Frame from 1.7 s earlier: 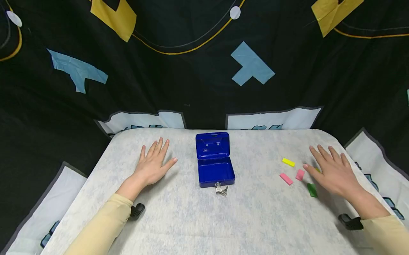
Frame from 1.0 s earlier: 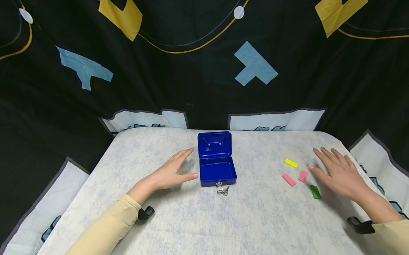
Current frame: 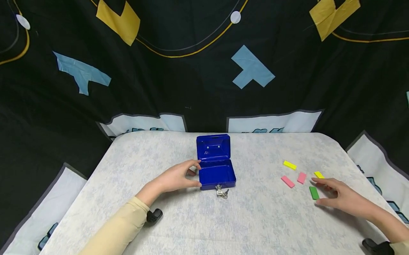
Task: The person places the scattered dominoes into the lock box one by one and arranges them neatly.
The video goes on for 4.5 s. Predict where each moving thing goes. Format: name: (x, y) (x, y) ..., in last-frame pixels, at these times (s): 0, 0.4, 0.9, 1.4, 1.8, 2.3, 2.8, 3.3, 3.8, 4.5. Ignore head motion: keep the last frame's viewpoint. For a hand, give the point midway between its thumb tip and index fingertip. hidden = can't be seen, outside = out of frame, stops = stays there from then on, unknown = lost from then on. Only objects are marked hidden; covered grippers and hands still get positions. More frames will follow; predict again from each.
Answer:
green domino: (314, 193) (314, 193) (314, 193) (314, 193) (315, 193) (314, 193) (313, 189) (261, 163) (214, 168) (203, 176)
right hand: (307, 190) (305, 189) (303, 189) (306, 191) (308, 191) (308, 192) (306, 189) (257, 164) (211, 168) (199, 175)

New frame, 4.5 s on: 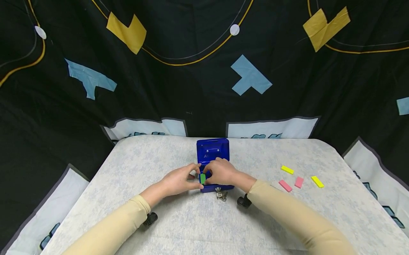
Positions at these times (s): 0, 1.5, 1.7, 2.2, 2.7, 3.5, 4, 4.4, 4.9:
yellow domino: (318, 181) (318, 181) (318, 181) (318, 181) (317, 180) (317, 181) (317, 181) (315, 179) (273, 164)
right hand: (199, 178) (280, 168) (299, 172) (313, 180) (309, 181) (311, 181) (311, 182) (308, 179) (269, 165)

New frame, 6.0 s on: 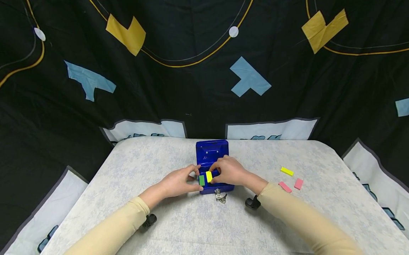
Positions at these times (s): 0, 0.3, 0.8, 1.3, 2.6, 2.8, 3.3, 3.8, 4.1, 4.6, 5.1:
right hand: (206, 176) (204, 180) (203, 179) (203, 180) (256, 163) (271, 164) (289, 167) (296, 182) stops

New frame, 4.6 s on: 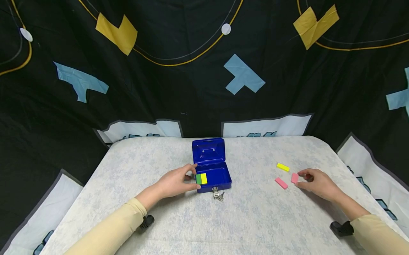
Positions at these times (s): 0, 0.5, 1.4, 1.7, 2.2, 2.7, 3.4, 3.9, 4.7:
pink domino: (295, 178) (294, 178) (290, 169) (275, 162) (241, 161) (219, 168) (210, 176) stops
right hand: (291, 179) (290, 179) (285, 170) (270, 162) (238, 160) (215, 168) (207, 176) (206, 178) (208, 173)

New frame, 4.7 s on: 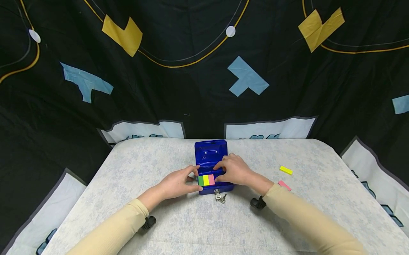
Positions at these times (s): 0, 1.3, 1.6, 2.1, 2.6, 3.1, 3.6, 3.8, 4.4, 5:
pink domino: (284, 186) (284, 186) (284, 186) (284, 186) (283, 186) (283, 186) (279, 184) (270, 178) (232, 170) (217, 176)
right hand: (210, 175) (275, 179) (280, 184) (278, 184) (277, 185) (278, 185) (273, 183) (266, 178) (227, 170) (213, 176)

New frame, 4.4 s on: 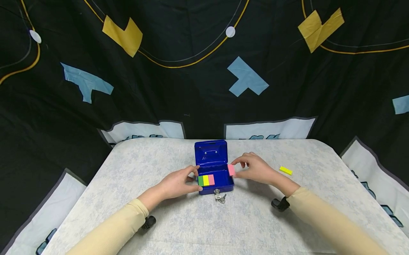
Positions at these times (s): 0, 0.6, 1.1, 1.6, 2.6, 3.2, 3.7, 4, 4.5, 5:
pink domino: (231, 170) (216, 176) stops
right hand: (227, 170) (213, 177) (214, 179) (213, 180) (229, 166) (276, 167) (286, 176) (281, 176) (276, 169) (276, 171)

